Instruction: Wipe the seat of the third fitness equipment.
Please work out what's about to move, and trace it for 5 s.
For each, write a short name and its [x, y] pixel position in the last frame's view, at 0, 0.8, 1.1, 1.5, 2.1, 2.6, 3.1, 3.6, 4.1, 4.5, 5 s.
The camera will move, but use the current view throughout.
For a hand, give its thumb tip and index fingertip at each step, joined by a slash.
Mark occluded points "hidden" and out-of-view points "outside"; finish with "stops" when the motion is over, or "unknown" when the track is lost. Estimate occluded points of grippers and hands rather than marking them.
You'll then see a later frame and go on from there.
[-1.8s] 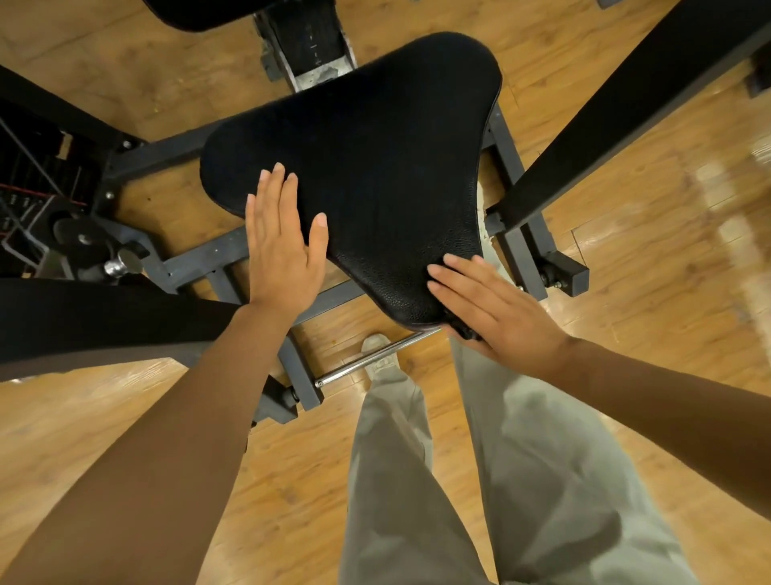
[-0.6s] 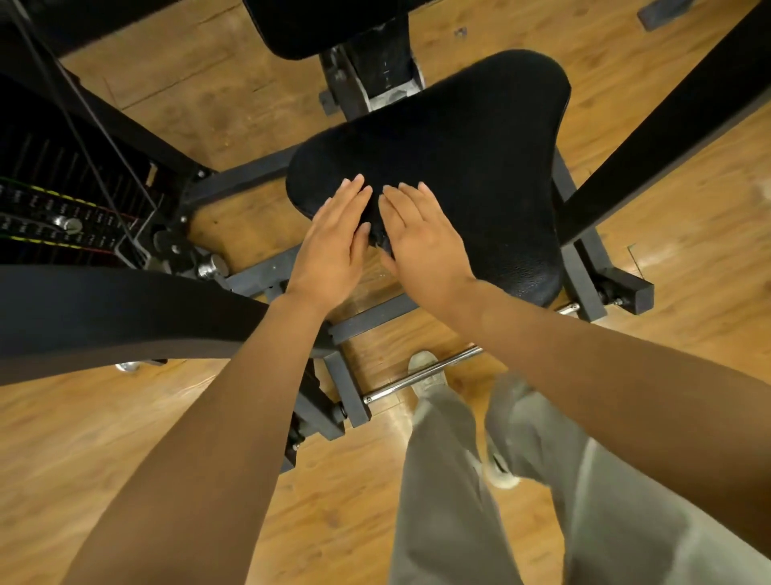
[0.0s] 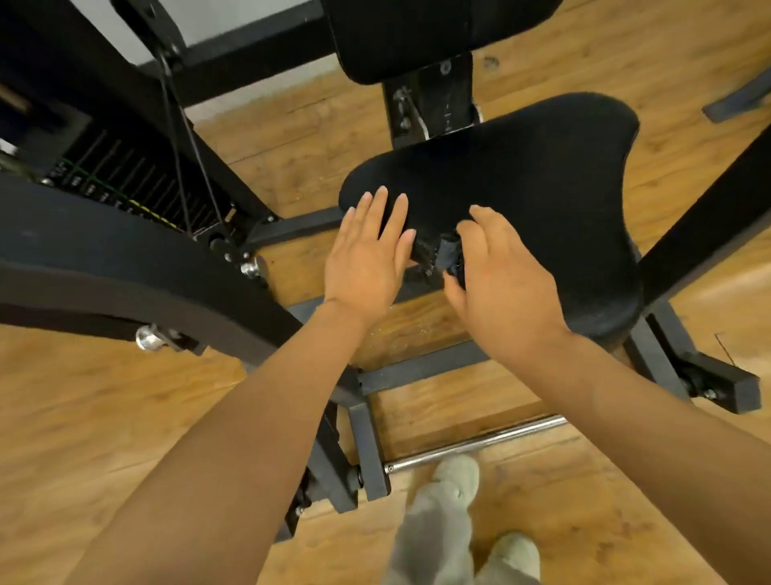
dark blue and purple towel: [451, 256] [418, 252] [394, 259] [409, 237] [432, 272] [451, 302] [415, 237] [448, 242] [486, 248] stops
left hand: [406, 230]/[395, 193] [391, 247]/[357, 206] [384, 246]/[349, 213] [387, 232]/[347, 207] [383, 244]/[349, 213] [387, 243]/[362, 206] [384, 242]/[364, 207] [384, 243]/[365, 205] [399, 236]/[394, 198] [397, 233]/[396, 201] [402, 231]/[392, 204]
right hand: [453, 281]/[471, 228] [428, 268]/[433, 231] [410, 256]/[403, 222] [362, 230]/[342, 204] [409, 255]/[376, 228] [482, 300]/[457, 267] [444, 284]/[428, 239] [427, 269]/[445, 229] [503, 286]/[498, 260] [412, 246]/[420, 204] [403, 231]/[418, 195]

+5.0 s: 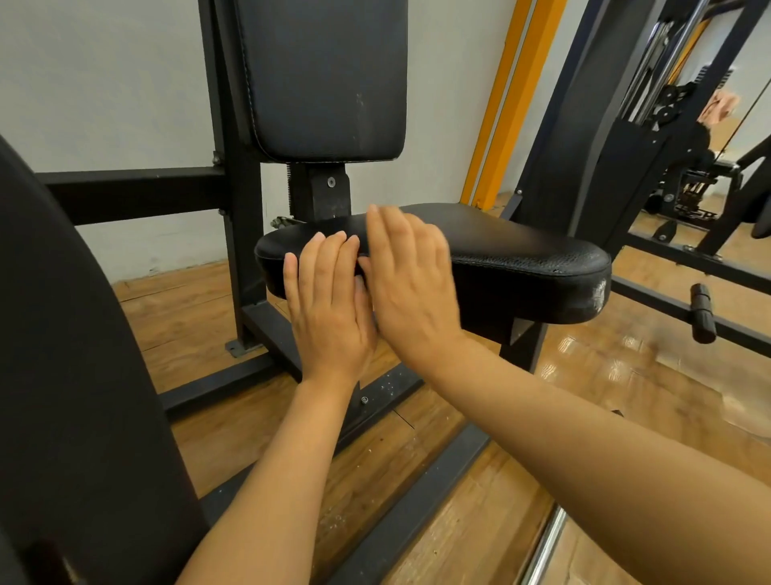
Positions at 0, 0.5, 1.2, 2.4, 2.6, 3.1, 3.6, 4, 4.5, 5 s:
dark blue and purple towel: [464, 231] [461, 233] [465, 244] [562, 285] [579, 293] [566, 276] [596, 269] [587, 269] [597, 284] [602, 242]
left hand: [353, 270]/[341, 233] [347, 274]/[344, 234] [388, 259]/[354, 238] [479, 269]/[452, 236] [502, 267]/[476, 231] [529, 268]/[496, 239] [567, 281]/[532, 239] [591, 282]/[549, 244] [586, 289]/[561, 249] [586, 285]/[564, 250]
right hand: [368, 249]/[382, 201] [480, 281]/[482, 225] [493, 286]/[479, 239] [524, 280]/[524, 243] [594, 285]/[595, 243] [581, 275]/[562, 244] [595, 267]/[595, 224] [592, 260]/[582, 222] [590, 284]/[591, 235] [591, 240]/[575, 195]

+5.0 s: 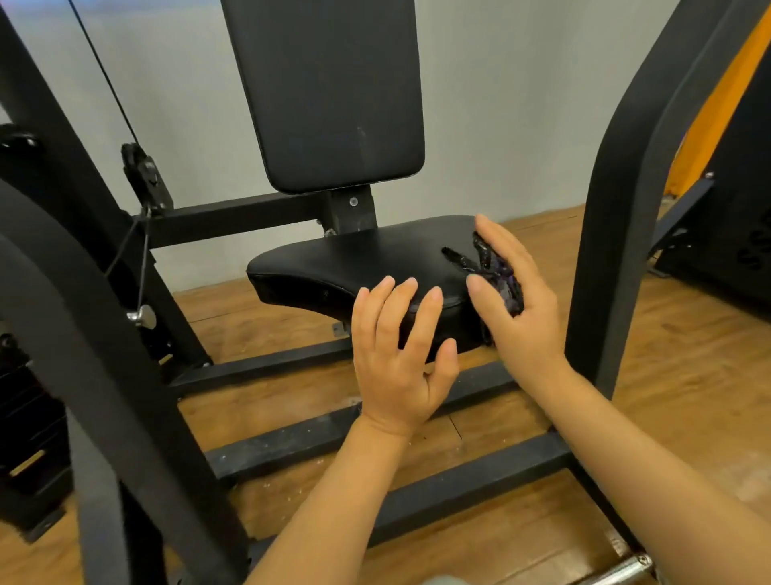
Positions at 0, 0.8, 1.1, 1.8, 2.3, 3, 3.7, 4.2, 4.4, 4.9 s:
dark blue and purple towel: [499, 277] [487, 307] [484, 312] [478, 296] [474, 285] [471, 250] [477, 231] [469, 257] [476, 249] [483, 221]
left hand: [443, 324]/[429, 285] [437, 314]/[416, 282] [455, 306]/[430, 273] [471, 299]/[437, 272] [466, 293]/[439, 271] [480, 270]/[453, 258] [477, 261]/[453, 253] [476, 263]/[451, 252] [475, 264]/[452, 253] [478, 267]/[458, 251]
right hand: [468, 275]/[476, 224] [481, 311]/[489, 260] [471, 327]/[495, 272] [465, 271]/[458, 237] [479, 299]/[471, 257] [469, 263]/[460, 232] [473, 234]/[472, 208] [475, 265]/[469, 236] [478, 256]/[474, 226] [484, 220]/[477, 198]

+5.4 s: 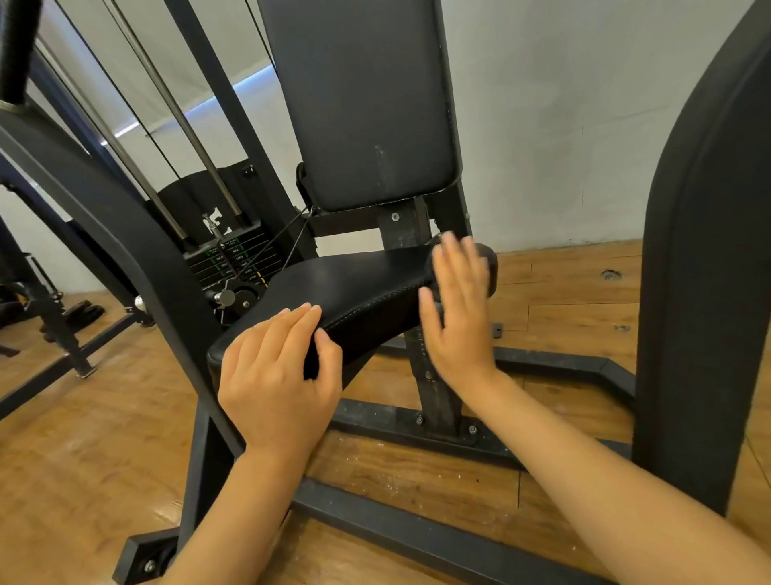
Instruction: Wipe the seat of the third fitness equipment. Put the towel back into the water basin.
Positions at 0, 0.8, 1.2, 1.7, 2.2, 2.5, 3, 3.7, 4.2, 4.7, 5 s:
dark blue and purple towel: [434, 268] [381, 293] [349, 329] [326, 313] outside hidden hidden hidden hidden outside outside
left hand: [310, 323]/[311, 308] [313, 343]/[310, 311] [288, 358]/[279, 324] [281, 344]/[289, 331] outside unknown
right hand: [427, 282]/[441, 242] [372, 305]/[366, 280] [337, 338]/[330, 307] [310, 327]/[312, 305] outside unknown

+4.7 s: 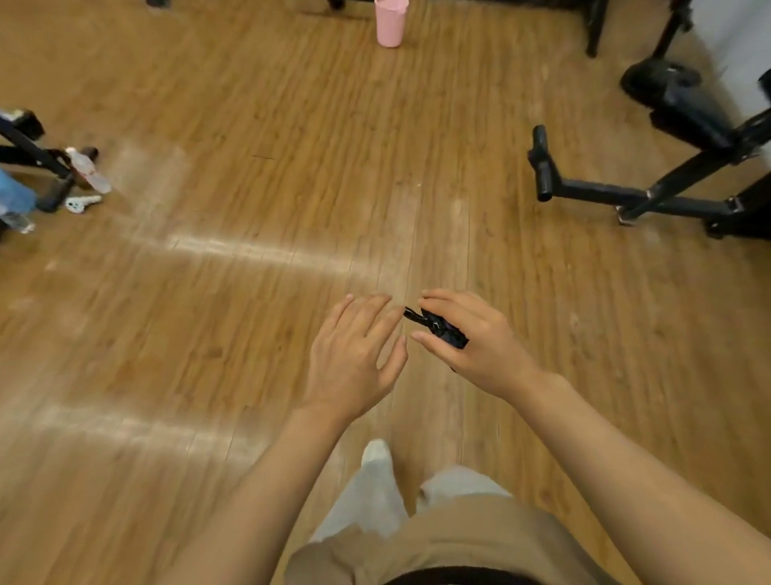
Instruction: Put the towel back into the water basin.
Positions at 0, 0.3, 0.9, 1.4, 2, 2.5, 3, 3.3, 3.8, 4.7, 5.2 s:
dark blue and purple towel: [443, 329] [428, 197] [406, 30] outside outside outside outside outside outside [389, 12] [389, 13]
left hand: [398, 329]/[394, 303] [390, 199]/[387, 180] [381, 33]/[380, 24] outside outside outside outside outside outside outside/[376, 4] [375, 8]/[377, 5]
right hand: [418, 330]/[424, 302] [405, 191]/[410, 180] [393, 27]/[393, 15] outside outside outside outside outside outside [384, 15]/[383, 17] [386, 18]/[384, 17]

